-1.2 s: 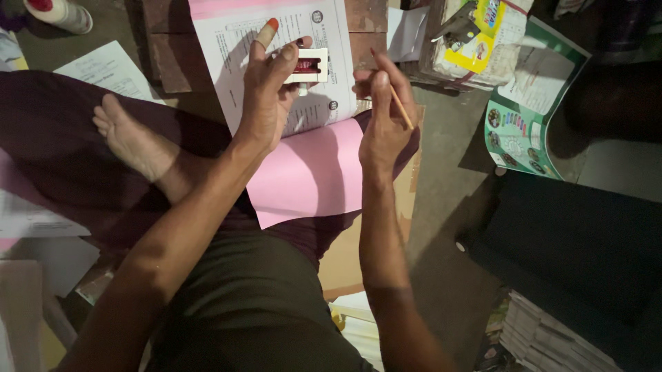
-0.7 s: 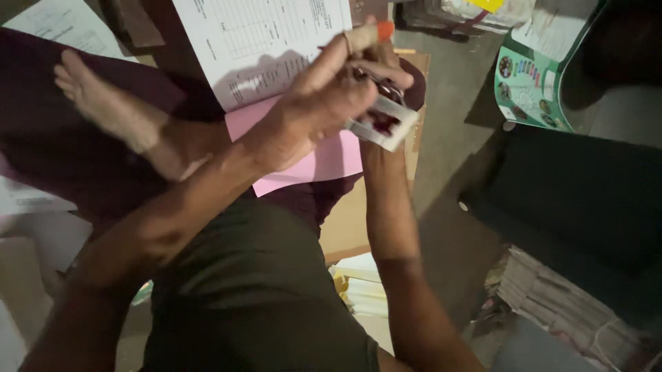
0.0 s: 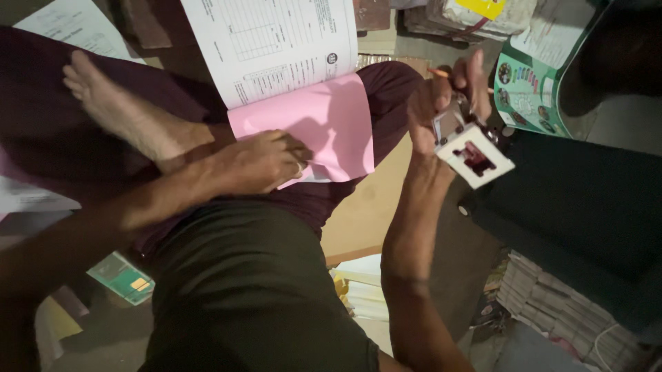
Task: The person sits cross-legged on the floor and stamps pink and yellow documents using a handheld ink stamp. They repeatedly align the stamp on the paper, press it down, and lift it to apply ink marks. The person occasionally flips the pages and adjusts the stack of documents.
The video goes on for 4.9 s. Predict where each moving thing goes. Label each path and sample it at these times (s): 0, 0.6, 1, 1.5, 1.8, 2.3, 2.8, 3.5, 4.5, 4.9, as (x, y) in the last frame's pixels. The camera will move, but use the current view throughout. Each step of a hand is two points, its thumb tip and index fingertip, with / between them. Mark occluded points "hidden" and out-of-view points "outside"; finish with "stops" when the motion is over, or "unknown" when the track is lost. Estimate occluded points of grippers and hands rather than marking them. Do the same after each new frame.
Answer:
metal numbering stamp: (469, 148) (387, 133) (300, 108) (296, 26) (296, 19) (302, 26) (302, 31) stops
thin wooden stick: (443, 73) (378, 84) (368, 50) (371, 57) (362, 45) (357, 50) (354, 58) (359, 65) (353, 73) (351, 74)
pink form sheet: (307, 129) (265, 17) stops
left hand: (293, 173)/(296, 171) (309, 142)/(329, 78) (272, 89)/(299, 27) (282, 2)/outside (277, 3)/outside (283, 7)/outside (287, 12)/outside stops
right hand: (488, 61)/(465, 87) (386, 79)/(368, 77) (356, 41)/(344, 38) (355, 52)/(357, 38) (337, 33)/(342, 27) (342, 27)/(332, 31) (336, 34)/(329, 35) (342, 38)/(331, 41) (336, 44)/(329, 44) (338, 44)/(328, 44)

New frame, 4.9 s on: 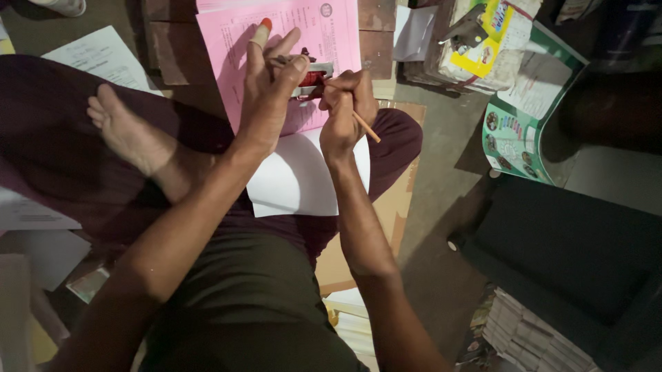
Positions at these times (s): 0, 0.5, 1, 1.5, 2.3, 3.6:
metal numbering stamp: (311, 80) (312, 82) (313, 82) (305, 77) (168, 188) (361, 67)
thin wooden stick: (355, 116) (353, 117) (353, 116) (395, 111) (97, 29) (103, 38)
pink form sheet: (282, 68) (282, 68) (282, 68) (282, 68) (282, 68) (309, 108)
left hand: (301, 64)/(266, 23) (303, 67)/(268, 23) (302, 68)/(268, 24) (296, 61)/(265, 22) (136, 190)/(161, 129) (274, 125)/(272, 124)
right hand: (342, 90)/(334, 90) (342, 92)/(334, 91) (340, 91)/(332, 93) (388, 93)/(382, 92) (116, 32)/outside (387, 32)/(398, 19)

